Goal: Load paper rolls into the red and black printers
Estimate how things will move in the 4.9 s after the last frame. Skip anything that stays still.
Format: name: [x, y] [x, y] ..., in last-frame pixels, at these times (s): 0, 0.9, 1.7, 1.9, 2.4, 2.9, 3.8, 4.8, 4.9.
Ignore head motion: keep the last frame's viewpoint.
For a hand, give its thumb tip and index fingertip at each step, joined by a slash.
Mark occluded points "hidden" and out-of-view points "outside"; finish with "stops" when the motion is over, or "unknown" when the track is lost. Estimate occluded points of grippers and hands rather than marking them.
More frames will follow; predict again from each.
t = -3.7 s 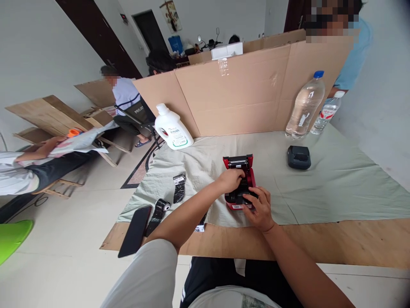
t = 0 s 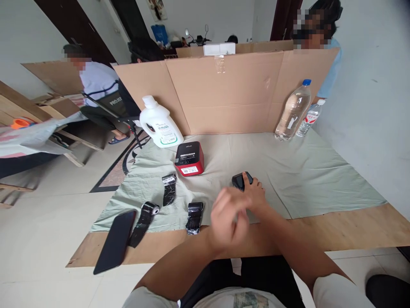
white roll with smooth black strip: hidden hidden hidden hidden hidden hidden [246, 180] [164, 226] [164, 226]
left hand: [238, 227]/[243, 215] [233, 186]/[233, 175] [231, 188]/[235, 175] [232, 188]/[234, 174] [233, 187]/[234, 177] [232, 183]/[234, 174] [244, 184]/[244, 182] [191, 208]/[198, 198] [197, 211]/[203, 202]
right hand: [234, 190]/[244, 173] [239, 203]/[243, 187] [239, 202]/[242, 188] [239, 202]/[243, 189] [237, 204]/[245, 182] [237, 203]/[247, 181] [237, 202]/[252, 180] stops

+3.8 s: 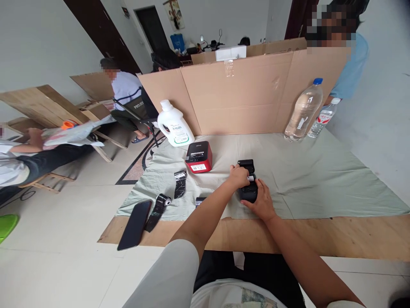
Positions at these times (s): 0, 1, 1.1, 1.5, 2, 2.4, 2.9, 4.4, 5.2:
small black printer: [248, 185] [246, 184] [246, 184] [247, 185] [246, 183] [247, 183] [250, 186] [249, 185] [285, 161]
paper roll with crumpled black strip: [200, 203] [200, 203] [204, 209] [250, 189] [250, 185] [249, 186] hidden hidden hidden
white roll with smooth black strip: [250, 179] [173, 216] stops
left hand: [249, 182]/[249, 180] [198, 202]/[204, 193] [203, 205]/[209, 197] [246, 187]/[248, 179] [247, 181]/[249, 178] [240, 166]/[241, 163] [242, 181]/[246, 176] [237, 184]/[238, 179] [260, 221]/[266, 208]
right hand: [241, 199]/[256, 179] [241, 199]/[255, 179] [242, 200]/[255, 179] [244, 197]/[255, 179] [247, 195]/[250, 183] [245, 197]/[248, 187] [247, 195]/[252, 186] [241, 199]/[254, 179] [277, 166]/[296, 155]

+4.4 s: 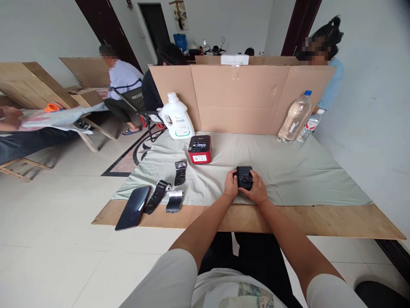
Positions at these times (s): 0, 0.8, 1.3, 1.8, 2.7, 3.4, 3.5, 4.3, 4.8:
red printer with black lid: [200, 150] [200, 150] [200, 150] [201, 149] [243, 176] stops
small black printer: [245, 178] [277, 160] [283, 157] stops
left hand: [235, 174]/[237, 171] [255, 206]/[260, 196] [239, 189]/[243, 189] [191, 143]/[193, 142] unknown
right hand: [239, 187]/[251, 171] [271, 162]/[287, 154] [263, 150]/[276, 143] [208, 148]/[209, 145] [250, 186]/[253, 174] [250, 181]/[247, 181] [250, 181]/[247, 179] [255, 184]/[253, 172] [255, 183]/[252, 174]

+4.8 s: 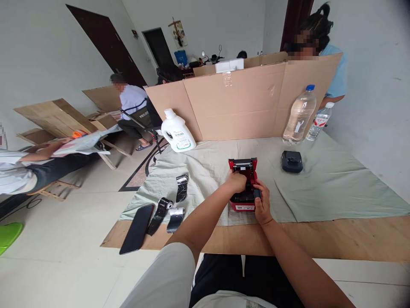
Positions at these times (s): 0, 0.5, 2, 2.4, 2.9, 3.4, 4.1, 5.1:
paper roll with creased black strip: [243, 190] [227, 190] [195, 191] stops
paper roll with creased black strip: [182, 187] [182, 187] [243, 188] [240, 190] [241, 191] [242, 190] [240, 195] [242, 195]
left hand: [244, 189]/[243, 186] [223, 181]/[229, 177] [241, 187]/[247, 180] [243, 187]/[246, 183] [245, 182]/[247, 185] [242, 176]/[244, 176] [231, 194]/[235, 181] [231, 193]/[226, 181]
right hand: [257, 198]/[254, 186] [257, 197]/[254, 186] [245, 201]/[255, 186] [244, 203]/[243, 196] [248, 202]/[243, 199] [252, 200]/[247, 199] [248, 203]/[247, 200] [244, 207]/[259, 186]

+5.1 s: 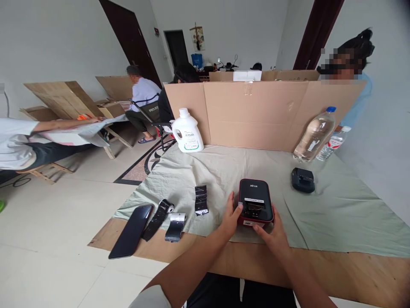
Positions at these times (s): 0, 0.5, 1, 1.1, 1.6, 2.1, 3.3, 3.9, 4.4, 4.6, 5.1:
red printer with black lid: [255, 203] [218, 164] [206, 163] stops
small black printer: [303, 180] [303, 180] [303, 180] [303, 180] [298, 182] [259, 200] [260, 206] [260, 208] [260, 204] stops
left hand: [240, 206]/[235, 192] [209, 160]/[211, 157] [195, 161]/[193, 160] [200, 164]/[194, 159] [254, 227]/[257, 212] [248, 220]/[247, 205] [250, 204]/[255, 188] [250, 203]/[253, 188] [252, 197]/[257, 186] [259, 197]/[262, 197] [263, 199]/[264, 196]

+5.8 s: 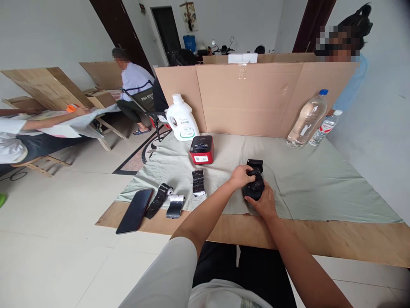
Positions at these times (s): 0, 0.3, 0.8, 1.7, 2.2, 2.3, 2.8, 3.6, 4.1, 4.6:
paper roll with crumpled black strip: [255, 181] [211, 203] [189, 201] stops
white roll with smooth black strip: [176, 206] [176, 206] [175, 204] [256, 181] [257, 182] [257, 182] [257, 182] [256, 183] hidden hidden
left hand: [253, 178]/[254, 173] [210, 200]/[214, 195] [184, 199]/[189, 192] [253, 182]/[255, 176] [255, 181]/[255, 177] [255, 181]/[255, 177] [255, 182]/[253, 180] [252, 166]/[255, 161] [252, 187]/[256, 181] [236, 178]/[238, 175]
right hand: [245, 196]/[263, 179] [245, 195]/[263, 179] [246, 195]/[263, 179] [250, 194]/[263, 179] [257, 190]/[256, 187] [257, 191]/[256, 187] [257, 191]/[257, 187] [257, 191]/[257, 188] [255, 191]/[262, 180] [246, 189]/[260, 177]

